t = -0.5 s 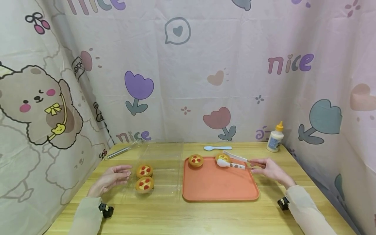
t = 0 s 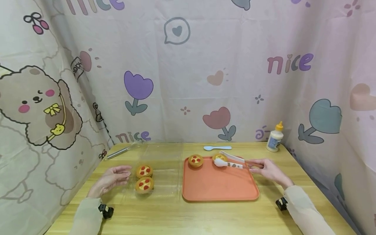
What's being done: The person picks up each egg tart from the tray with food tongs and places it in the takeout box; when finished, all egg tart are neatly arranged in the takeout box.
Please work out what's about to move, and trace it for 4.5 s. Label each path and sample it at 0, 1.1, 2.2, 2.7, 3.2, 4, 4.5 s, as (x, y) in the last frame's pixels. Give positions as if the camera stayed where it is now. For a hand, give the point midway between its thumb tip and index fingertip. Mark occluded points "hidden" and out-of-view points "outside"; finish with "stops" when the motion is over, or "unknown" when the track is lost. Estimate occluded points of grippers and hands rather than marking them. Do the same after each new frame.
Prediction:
white-tipped metal food tongs: (237, 163) (226, 160) (210, 162) (205, 162) (196, 164) (183, 167) (181, 168)
egg tart with yellow topping: (220, 159) (209, 156) (190, 158) (186, 158) (176, 160) (164, 166) (162, 169)
right hand: (246, 167) (234, 165) (216, 166) (211, 166) (202, 168) (187, 171) (185, 170)

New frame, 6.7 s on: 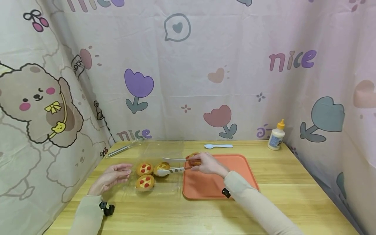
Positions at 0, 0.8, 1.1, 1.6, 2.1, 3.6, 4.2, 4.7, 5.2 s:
white-tipped metal food tongs: (181, 165) (180, 165) (179, 165) (180, 164) (184, 161) (212, 157) (214, 157) (213, 159) (213, 160)
right hand: (184, 167) (183, 167) (183, 167) (184, 166) (187, 163) (218, 159) (220, 161) stops

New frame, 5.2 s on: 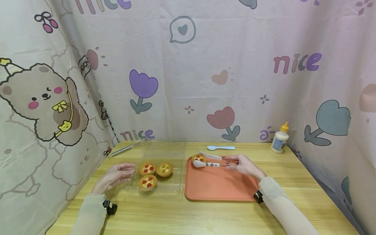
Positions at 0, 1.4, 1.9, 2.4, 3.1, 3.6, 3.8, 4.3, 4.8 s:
white-tipped metal food tongs: (216, 161) (210, 158) (205, 161) (200, 163) (195, 170) (192, 171) (191, 171) (191, 169) (197, 163)
egg tart with red topping: (199, 160) (189, 155) (184, 161) (179, 162) (174, 173) (171, 177) (172, 179) stops
right hand: (222, 164) (216, 162) (211, 164) (207, 165) (201, 172) (198, 172) (196, 170) (197, 168) (202, 164)

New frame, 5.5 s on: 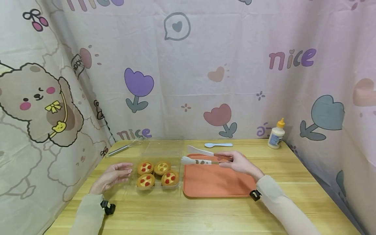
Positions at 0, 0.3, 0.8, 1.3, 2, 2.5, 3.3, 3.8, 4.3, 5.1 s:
white-tipped metal food tongs: (207, 158) (214, 159) (222, 159) (235, 157) (249, 154) (259, 154) (261, 163) stops
left hand: (126, 170) (126, 170) (127, 170) (127, 171) (126, 170) (126, 171) (126, 171) (126, 171) (126, 171) (125, 162)
right hand: (214, 161) (220, 161) (228, 163) (241, 162) (256, 160) (264, 162) (266, 171) (266, 174) (266, 174) (238, 166)

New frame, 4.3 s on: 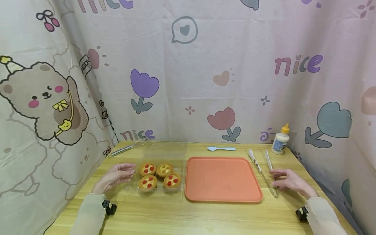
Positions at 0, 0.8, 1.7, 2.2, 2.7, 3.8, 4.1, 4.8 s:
clear plastic takeout box: (160, 172) (160, 172) (160, 172) (160, 172) (160, 172) (160, 164) stops
left hand: (129, 171) (128, 162) (134, 156) (136, 156) (137, 154) (136, 150) (137, 150) (131, 149)
right hand: (270, 180) (241, 170) (198, 169) (187, 163) (181, 157) (182, 147) (181, 145) (181, 150)

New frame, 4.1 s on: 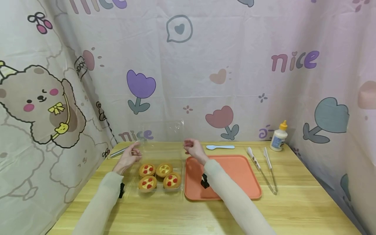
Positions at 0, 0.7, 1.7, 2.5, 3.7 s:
clear plastic takeout box: (159, 164) (159, 167) (157, 173) (156, 176) (156, 176)
left hand: (135, 151) (129, 150) (127, 158) (124, 173) (123, 181)
right hand: (179, 145) (180, 150) (179, 159) (178, 171) (176, 178)

